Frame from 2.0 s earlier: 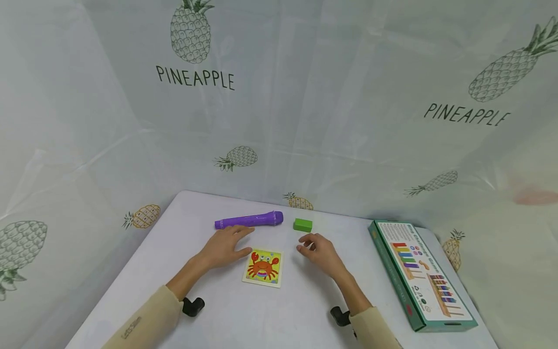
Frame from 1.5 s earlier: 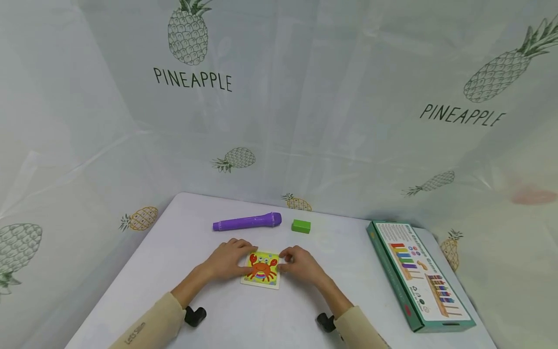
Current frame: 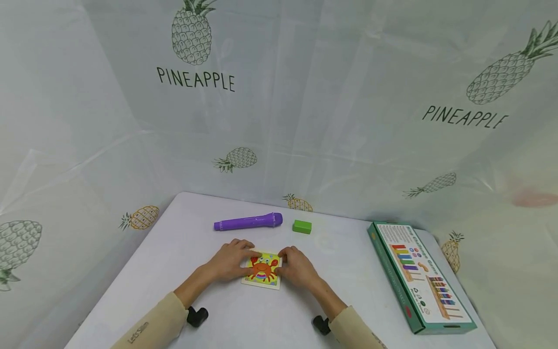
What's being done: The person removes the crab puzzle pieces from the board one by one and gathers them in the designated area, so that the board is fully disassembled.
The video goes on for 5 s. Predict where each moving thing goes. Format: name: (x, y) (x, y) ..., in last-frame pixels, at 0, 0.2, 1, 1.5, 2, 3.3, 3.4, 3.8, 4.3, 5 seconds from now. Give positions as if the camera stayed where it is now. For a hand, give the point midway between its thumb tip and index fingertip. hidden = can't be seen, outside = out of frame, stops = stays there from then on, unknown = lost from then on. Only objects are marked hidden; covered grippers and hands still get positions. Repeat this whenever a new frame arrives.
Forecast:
crab claw corner puzzle piece: (275, 261) (275, 261) (275, 261) (275, 261) (275, 259) (290, 256) (294, 256) (314, 258) (328, 259) (328, 260)
left hand: (258, 267) (261, 269) (263, 270) (264, 271) (264, 272) (264, 280) stops
right hand: (277, 268) (277, 268) (277, 267) (277, 265) (278, 261) (294, 255) (299, 255) (321, 257) (334, 258) (334, 261)

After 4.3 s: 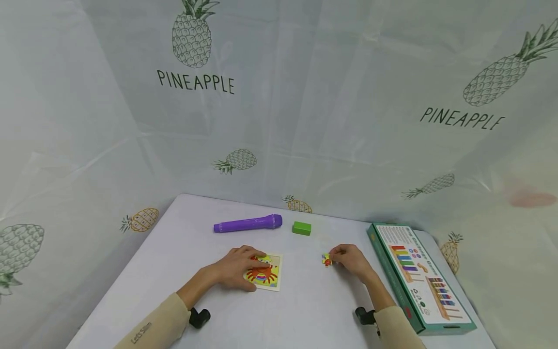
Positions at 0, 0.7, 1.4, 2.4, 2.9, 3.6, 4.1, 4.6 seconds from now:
right hand: (334, 259) (334, 262) (332, 266) (332, 266) (331, 263) (301, 264) (280, 274) (278, 276)

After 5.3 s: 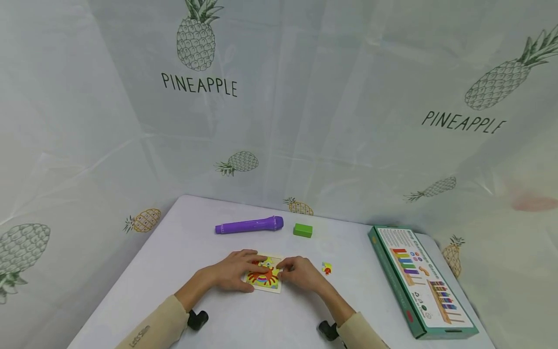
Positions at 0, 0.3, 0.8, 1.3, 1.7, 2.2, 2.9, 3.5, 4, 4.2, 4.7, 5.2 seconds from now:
crab body edge puzzle piece: (274, 273) (274, 273) (275, 274) (275, 273) (275, 273) (274, 273) (275, 272) (297, 275) (321, 278) (327, 280) stops
right hand: (278, 277) (278, 277) (279, 276) (278, 276) (278, 276) (278, 275) (279, 273) (303, 275) (328, 279) (333, 281) stops

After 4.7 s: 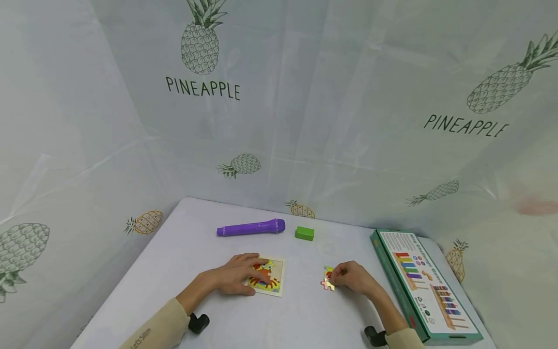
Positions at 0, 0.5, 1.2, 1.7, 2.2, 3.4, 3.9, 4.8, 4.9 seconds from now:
right hand: (335, 286) (336, 286) (336, 289) (336, 288) (317, 283) (278, 290) stops

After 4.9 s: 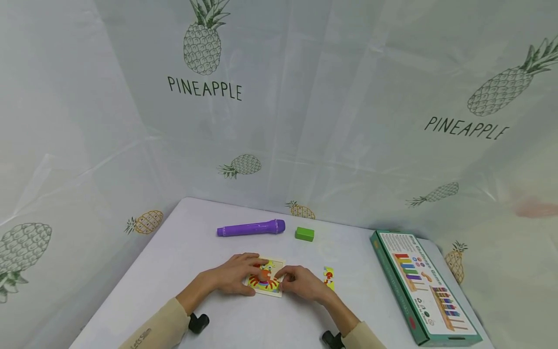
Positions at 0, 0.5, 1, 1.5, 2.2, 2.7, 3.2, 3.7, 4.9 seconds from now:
crab legs corner puzzle piece: (274, 286) (274, 286) (275, 287) (274, 286) (274, 285) (297, 283) (324, 298) (330, 300) (329, 301)
right hand: (278, 287) (277, 286) (276, 285) (276, 285) (276, 287) (301, 282) (328, 295) (334, 299) (331, 300)

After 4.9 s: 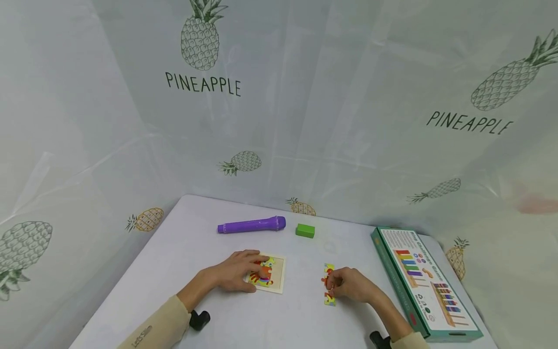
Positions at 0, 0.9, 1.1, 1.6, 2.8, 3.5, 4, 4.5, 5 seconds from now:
right hand: (332, 297) (315, 282) (308, 279) (296, 273) (279, 268) stops

